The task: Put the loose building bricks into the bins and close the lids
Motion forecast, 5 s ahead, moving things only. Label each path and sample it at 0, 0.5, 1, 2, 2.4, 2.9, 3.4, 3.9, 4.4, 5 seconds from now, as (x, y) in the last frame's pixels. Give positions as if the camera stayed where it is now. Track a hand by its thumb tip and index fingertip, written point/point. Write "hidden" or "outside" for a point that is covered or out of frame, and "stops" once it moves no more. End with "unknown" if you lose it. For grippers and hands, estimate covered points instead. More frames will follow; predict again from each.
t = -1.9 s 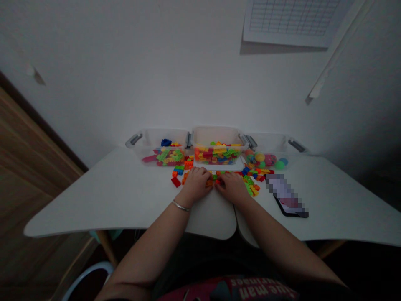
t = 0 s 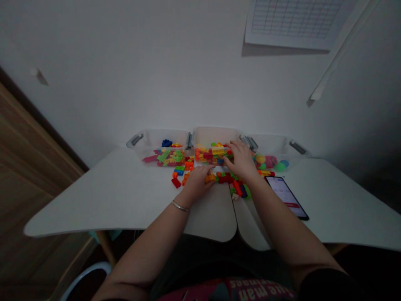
long orange brick: (211, 177) (213, 177) (214, 180) (231, 147) hidden hidden hidden hidden hidden hidden
left hand: (213, 180)/(215, 167) (215, 178)/(217, 165) (218, 182)/(219, 168) (207, 175)/(209, 165) (207, 174)/(209, 168) (206, 174)/(209, 169) (206, 177)/(208, 172) stops
right hand: (224, 157)/(225, 145) (218, 178)/(218, 167) (219, 177)/(216, 177) (234, 144)/(228, 143) (226, 149)/(225, 151) (224, 149)/(225, 152) (228, 148)/(223, 147) (217, 179)/(212, 176) (214, 181)/(212, 179) (214, 181)/(213, 179)

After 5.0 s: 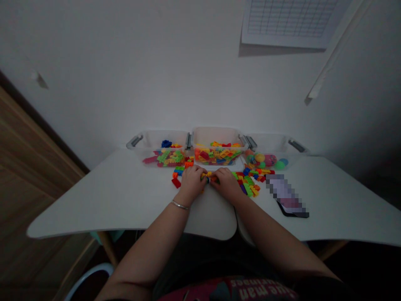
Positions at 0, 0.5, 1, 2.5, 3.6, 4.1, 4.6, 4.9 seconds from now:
small orange brick: (213, 178) (233, 153) hidden hidden hidden hidden hidden hidden
small green brick: hidden (217, 183) (217, 183) (217, 183) (214, 186) (219, 177) (238, 144) hidden
right hand: (212, 180)/(211, 178) (234, 154)/(231, 150) (230, 146)/(225, 147) (222, 181)/(218, 176) (218, 189)/(210, 182) (219, 179)/(217, 176) (237, 145)/(234, 141) (231, 146)/(228, 149)

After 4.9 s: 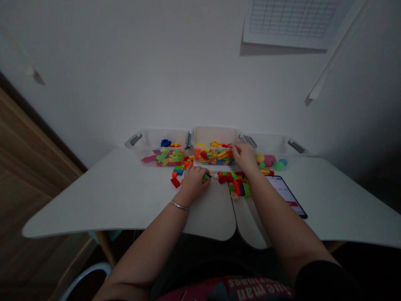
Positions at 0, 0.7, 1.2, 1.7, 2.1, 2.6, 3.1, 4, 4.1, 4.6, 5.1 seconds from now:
small blue brick: hidden hidden (211, 176) (214, 173) (215, 174) (215, 174) (238, 146) hidden hidden hidden hidden
left hand: (209, 179)/(208, 175) (208, 179)/(207, 175) (209, 177)/(208, 169) (211, 177)/(214, 167) stops
right hand: (231, 146)/(229, 149) (238, 147)/(229, 146) (222, 168)/(222, 155) (215, 178)/(211, 170) (215, 176)/(212, 171) (214, 177)/(215, 174) (238, 150)/(236, 144) (229, 156)/(232, 146) (229, 156)/(232, 145) (230, 155)/(234, 142) (215, 172)/(213, 169)

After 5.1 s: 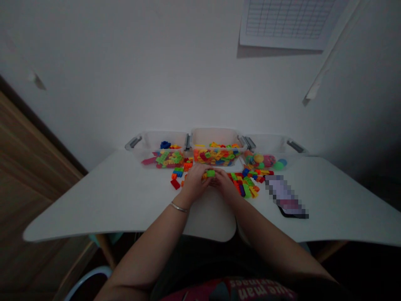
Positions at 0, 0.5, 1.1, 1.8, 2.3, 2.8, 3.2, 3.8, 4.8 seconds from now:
lime green brick: (211, 173) (211, 175) (227, 152) (213, 151) hidden hidden hidden hidden hidden
left hand: (210, 177)/(212, 170) (212, 178)/(214, 172) (206, 176)/(207, 168) (202, 180)/(204, 174) (203, 181)/(205, 175) (201, 177)/(202, 174) (201, 178)/(202, 174) (202, 179)/(203, 178) (207, 173)/(205, 171)
right hand: (213, 174)/(211, 170) (214, 173)/(212, 174) (228, 153)/(229, 150) (211, 154)/(211, 149) (217, 152)/(215, 139) (214, 176)/(209, 170) (212, 183)/(207, 176) (214, 183)/(213, 183) (215, 175)/(214, 176)

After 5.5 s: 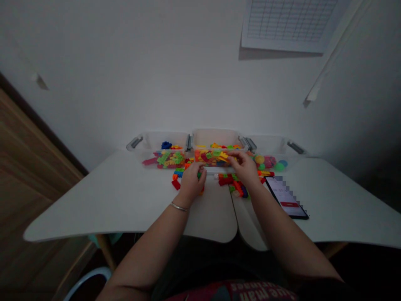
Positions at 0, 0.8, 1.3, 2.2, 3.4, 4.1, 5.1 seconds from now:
yellow brick: (224, 156) (216, 148) hidden hidden hidden hidden hidden
left hand: (204, 171)/(205, 167) (198, 170)/(202, 168) (199, 171)/(202, 170) (198, 173)/(199, 171) (200, 174)/(197, 168) (201, 175)/(198, 170) (200, 175)/(200, 172)
right hand: (228, 157)/(226, 156) (219, 145)/(220, 149) (219, 147)/(221, 151) (221, 170)/(220, 170) (215, 185)/(212, 182) (220, 171)/(218, 166) (227, 146)/(227, 150)

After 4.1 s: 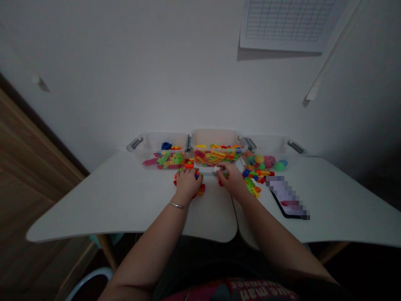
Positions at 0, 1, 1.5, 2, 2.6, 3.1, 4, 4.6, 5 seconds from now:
dark green brick: hidden (204, 181) (204, 181) (204, 181) (207, 182) (207, 181) (228, 143) hidden hidden
left hand: (200, 175)/(197, 170) (199, 175)/(199, 172) (199, 176)/(199, 176) (199, 176)/(200, 176) (199, 174)/(201, 174) (202, 176)/(203, 176) (207, 182)/(209, 176) stops
right hand: (218, 170)/(216, 166) (226, 146)/(226, 150) (227, 147)/(227, 151) (227, 145)/(225, 146) (209, 184)/(204, 181) (208, 184)/(209, 183) (228, 144)/(224, 140) (221, 146)/(221, 152) (226, 146)/(221, 144)

